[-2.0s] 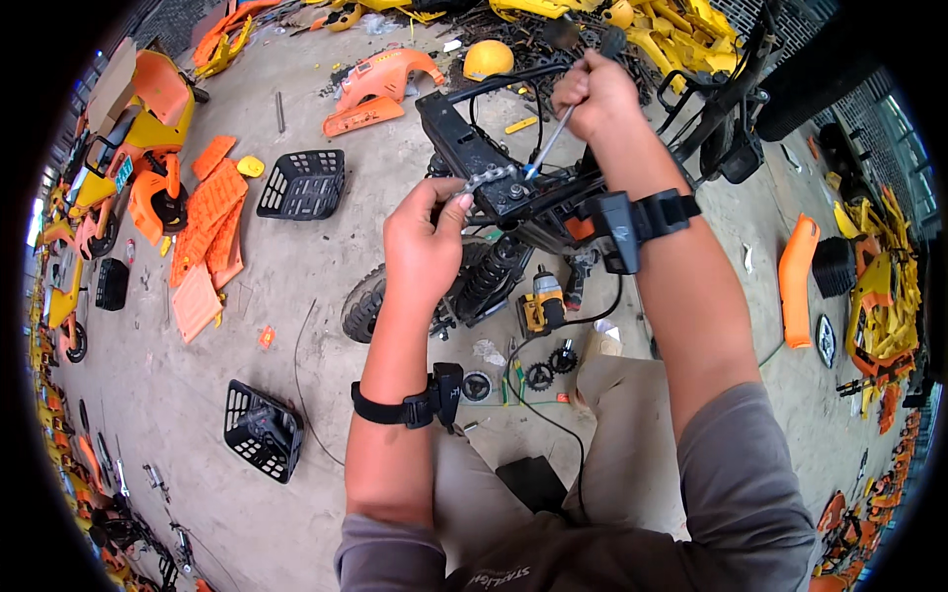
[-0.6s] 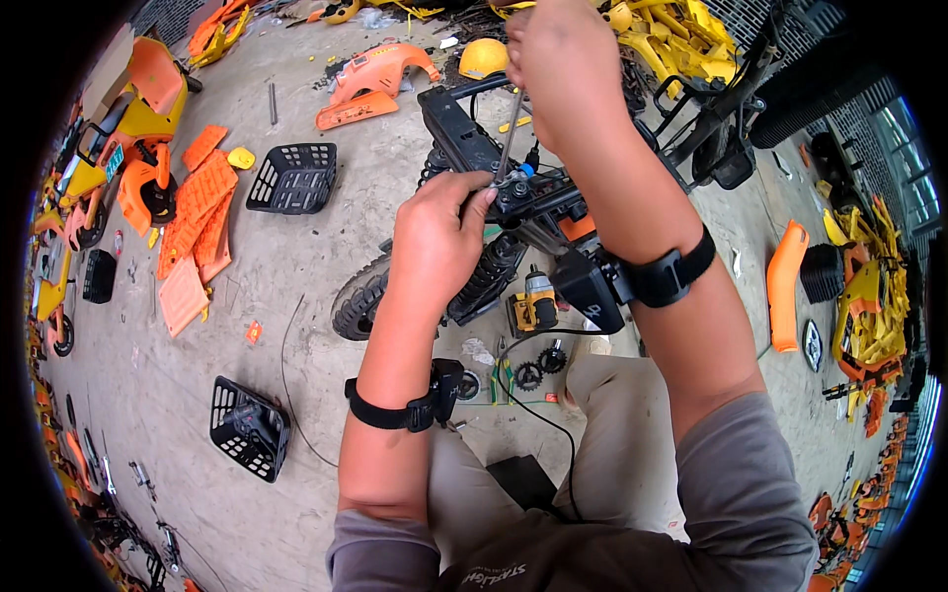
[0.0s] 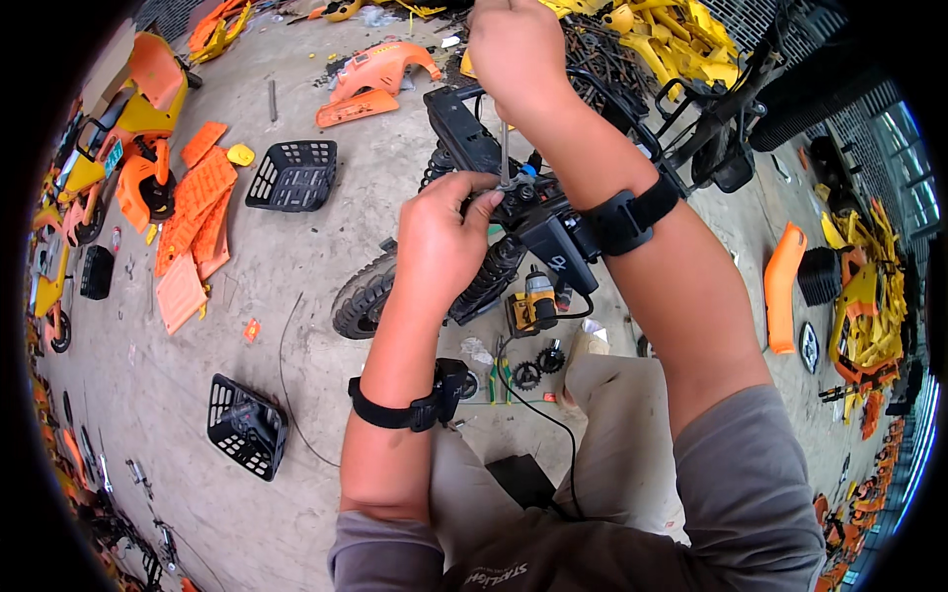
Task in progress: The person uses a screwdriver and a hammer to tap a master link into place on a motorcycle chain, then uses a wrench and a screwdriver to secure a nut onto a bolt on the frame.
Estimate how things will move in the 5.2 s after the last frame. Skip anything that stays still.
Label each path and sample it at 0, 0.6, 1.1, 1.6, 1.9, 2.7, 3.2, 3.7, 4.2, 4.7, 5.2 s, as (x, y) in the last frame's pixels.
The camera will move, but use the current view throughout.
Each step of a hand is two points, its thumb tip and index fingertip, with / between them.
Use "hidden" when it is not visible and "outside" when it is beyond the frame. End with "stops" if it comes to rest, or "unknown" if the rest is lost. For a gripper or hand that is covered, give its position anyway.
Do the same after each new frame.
black-handled screwdriver: (504, 130) (508, 117) (565, 109) (523, 130) (495, 142) (500, 152) (520, 144) (521, 141) (609, 106) (701, 160) (674, 168)
metal roller chain: (505, 186) (496, 188) (508, 182) (498, 177) (480, 188) (489, 195) (509, 192) (510, 197) (527, 202) (513, 224) (525, 229)
left hand: (496, 196)/(490, 183) (491, 193)/(489, 182) (491, 194)/(490, 182) (471, 188)/(474, 177) (465, 203)/(463, 182) (478, 215)/(472, 190) (494, 212)/(488, 197) (494, 214)/(490, 207) (514, 222)/(493, 194) (503, 248)/(506, 221) (512, 262)/(507, 237)
right hand: outside/(479, 10) (510, 24)/(500, 40) (590, 42)/(578, 49) (515, 191)/(512, 165) (500, 199)/(500, 178) (512, 199)/(509, 182) (521, 204)/(517, 187) (523, 206)/(519, 192) (599, 142)/(568, 148) (732, 150)/(709, 126) (704, 146)/(686, 132)

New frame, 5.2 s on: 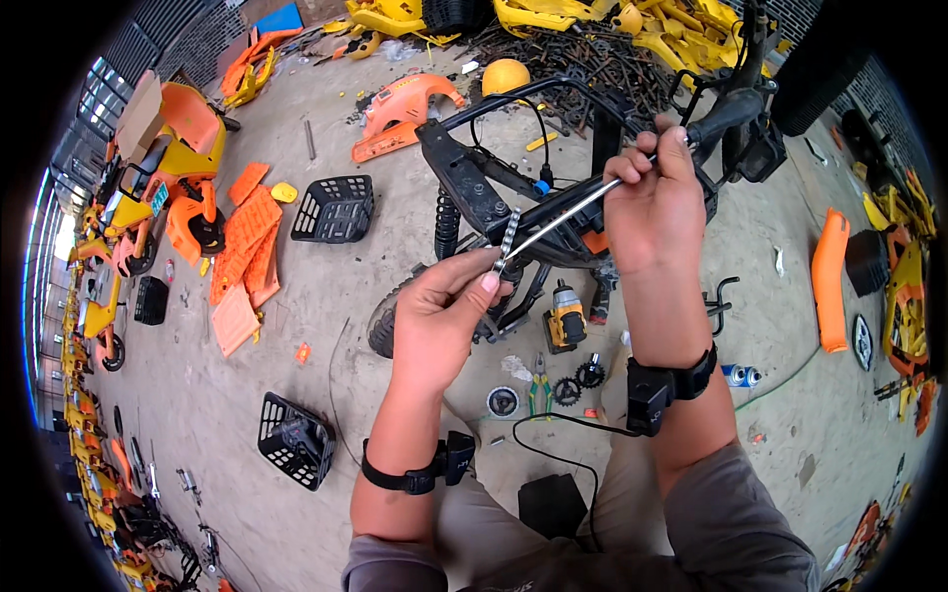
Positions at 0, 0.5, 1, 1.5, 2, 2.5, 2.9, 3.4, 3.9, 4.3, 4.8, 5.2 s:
black-handled screwdriver: (652, 160) (623, 164) (617, 170) (614, 142) (574, 117) (520, 220) (524, 227) (528, 233) (525, 226) (526, 219) (536, 222) (526, 229)
metal roller chain: (507, 244) (510, 254) (511, 265) (516, 269) (518, 272) (487, 286) (503, 281) (508, 278) (510, 273) (513, 266) (514, 272) (507, 278)
left hand: (494, 276)/(492, 253) (497, 287)/(495, 267) (505, 302)/(508, 287) (502, 311)/(508, 298) (492, 308)/(502, 288) (482, 300)/(495, 279) (504, 305)/(508, 270) (508, 300)/(511, 273) (500, 295)/(503, 281) stops
right hand: (679, 129)/(658, 119) (648, 129)/(628, 127) (634, 129)/(619, 131) (608, 122)/(596, 133) (558, 125)/(535, 133) (527, 266)/(529, 282) (515, 297)/(510, 291) (522, 293)/(515, 291) (512, 304)/(523, 297) (516, 296)/(524, 286) stops

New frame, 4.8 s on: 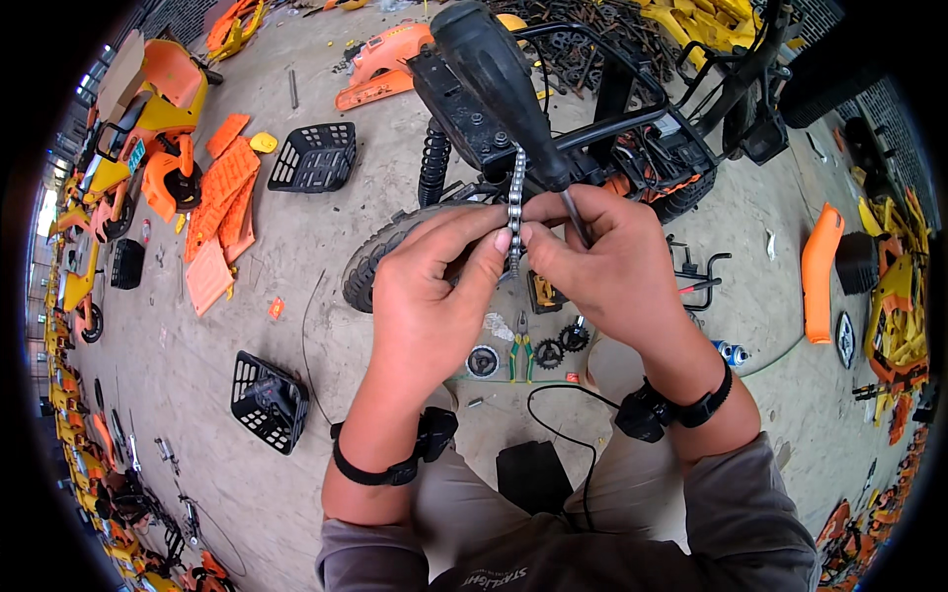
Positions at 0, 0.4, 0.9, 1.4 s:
metal roller chain: (514, 212) (506, 218) (510, 218) (494, 214)

